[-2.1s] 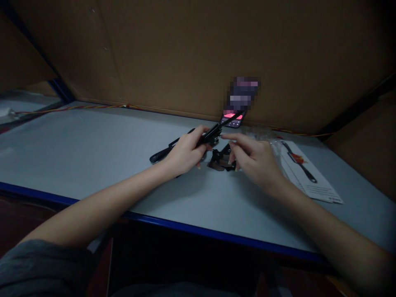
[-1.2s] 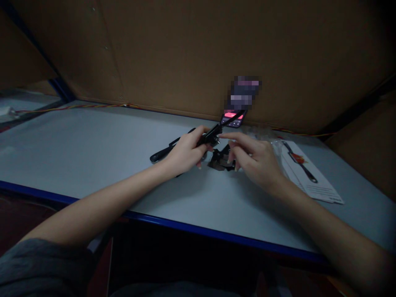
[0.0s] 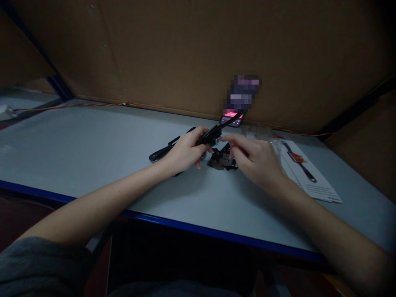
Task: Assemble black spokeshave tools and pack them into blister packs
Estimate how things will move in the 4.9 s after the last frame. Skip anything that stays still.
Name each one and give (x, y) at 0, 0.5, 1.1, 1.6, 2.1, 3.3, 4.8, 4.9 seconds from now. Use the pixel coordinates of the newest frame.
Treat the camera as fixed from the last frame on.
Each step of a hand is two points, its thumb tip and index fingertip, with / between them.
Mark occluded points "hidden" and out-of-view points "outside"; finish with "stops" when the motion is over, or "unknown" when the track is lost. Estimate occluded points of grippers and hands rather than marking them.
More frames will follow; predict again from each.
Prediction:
black spokeshave body: (210, 136) (211, 138) (211, 139) (210, 140) (205, 141) (206, 140) (189, 139) (186, 139)
black cap plate: (213, 140) hidden hidden (214, 145) (213, 141) (230, 144) (228, 149) (228, 149)
small silver screw: (218, 140) (215, 145) (214, 146) (219, 147) (239, 151) hidden hidden hidden
left hand: (209, 148)/(215, 139) (213, 149)/(215, 142) (213, 150)/(215, 143) (211, 149)/(213, 143) (209, 145)/(210, 140) (220, 143)/(217, 146) (196, 135)/(190, 141) (192, 134)/(185, 141)
right hand: (234, 148)/(220, 144) (227, 152)/(216, 149) (225, 154)/(214, 150) (226, 148)/(222, 148) (241, 148)/(241, 149) (228, 148)/(232, 157) (228, 151)/(237, 154) (229, 149)/(237, 153)

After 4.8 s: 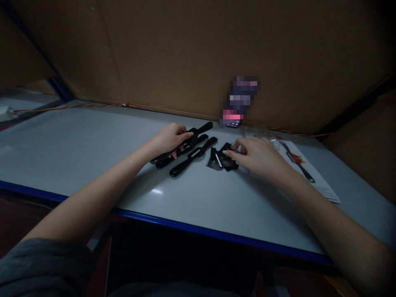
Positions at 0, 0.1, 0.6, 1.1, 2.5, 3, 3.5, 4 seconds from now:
black spokeshave body: (187, 139) (185, 140) (181, 145) (181, 145) (206, 156) (211, 155) (206, 155) (204, 156)
black cap plate: (226, 149) (226, 149) (226, 150) (225, 150) (228, 143) (228, 143) (228, 147) (217, 150)
steel spokeshave blade: (213, 163) (213, 163) (213, 163) (213, 163) (219, 152) (217, 154) (212, 153) (210, 153)
left hand: (194, 135)/(188, 142) (191, 135)/(183, 142) (184, 140)/(179, 138) (186, 141)/(178, 141) (214, 142)/(220, 148) (219, 156)/(219, 148) (215, 156)/(211, 147) (215, 154)/(215, 150)
right hand: (227, 151)/(236, 155) (227, 150)/(235, 154) (228, 147)/(234, 152) (228, 151)/(232, 151) (220, 151)/(219, 139) (216, 153)/(225, 143) (227, 139)/(233, 143) (218, 145)/(217, 141)

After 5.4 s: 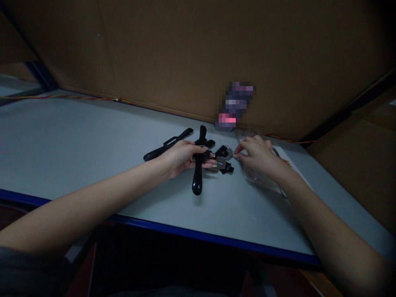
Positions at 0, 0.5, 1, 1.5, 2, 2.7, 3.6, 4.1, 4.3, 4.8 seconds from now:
black spokeshave body: (200, 157) (200, 157) (200, 157) (201, 158) (204, 160) (205, 161) (206, 161) (206, 161) (208, 161) (205, 158)
small silver screw: hidden (240, 169) (239, 171) (234, 162) (210, 156) (210, 156) (212, 159) (212, 158) (213, 156) (213, 155)
left hand: (208, 151)/(211, 151) (207, 148)/(212, 152) (207, 148)/(212, 152) (208, 148)/(213, 153) (211, 159)/(213, 154) (208, 162)/(216, 155) (215, 168)/(215, 155) (217, 172)/(215, 156) (218, 170)/(215, 155) (216, 168)/(212, 152)
right hand: (238, 154)/(237, 156) (239, 149)/(238, 151) (239, 170)/(241, 170) (237, 159)/(237, 161) (216, 157)/(209, 156) (213, 156)/(208, 157) (214, 159)/(210, 154) (215, 158)/(215, 158) stops

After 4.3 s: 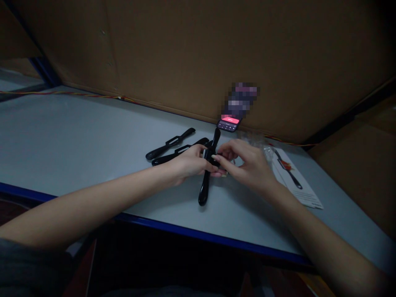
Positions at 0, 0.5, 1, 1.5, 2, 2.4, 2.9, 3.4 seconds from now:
right hand: (218, 158)/(218, 157) (218, 157)/(217, 156) (220, 156)/(214, 162) (222, 154)/(221, 165) stops

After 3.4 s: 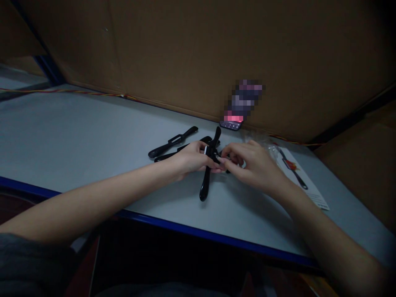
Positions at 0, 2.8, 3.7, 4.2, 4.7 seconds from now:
black spokeshave body: (210, 159) (210, 156) (213, 157) (205, 152) (205, 154)
small silver screw: (218, 158) (219, 156) (219, 158) (215, 155) (211, 151)
clear plastic blister shell: (263, 153) (263, 153) (263, 153) (265, 160) (274, 152)
left hand: (220, 168)/(218, 151) (222, 167)/(217, 148) (224, 173)/(219, 150) (221, 146)/(218, 149) (213, 142)/(216, 145)
right hand: (222, 161)/(223, 161) (235, 149)/(230, 148) (219, 159)/(222, 159) (266, 141)/(281, 146) (264, 139)/(277, 142)

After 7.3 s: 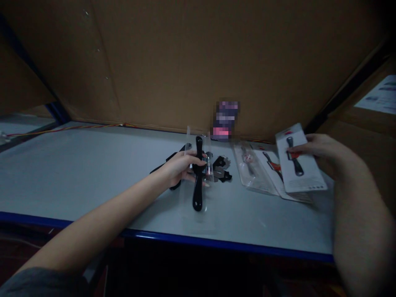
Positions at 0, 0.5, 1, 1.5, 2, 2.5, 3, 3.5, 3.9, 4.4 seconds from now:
black spokeshave body: (199, 169) (202, 181) (202, 189) (201, 191) (201, 192) (200, 195) (200, 191) (194, 189) hidden hidden
clear plastic blister shell: (198, 175) (195, 193) (192, 200) (191, 201) (191, 201) (190, 203) (190, 201) (183, 202) (186, 192) (190, 179)
yellow and white backing card: hidden (266, 146) (262, 138) (285, 132) (276, 135) (294, 126) (263, 140) (215, 167) (191, 188) (191, 175)
left hand: (207, 165)/(208, 157) (211, 178)/(215, 170) (212, 190)/(221, 183) (210, 194)/(223, 188) (210, 194)/(226, 189) (209, 199)/(226, 195) (213, 188)/(224, 183) (218, 161)/(225, 170) (216, 163)/(220, 165) (208, 165)/(210, 160)

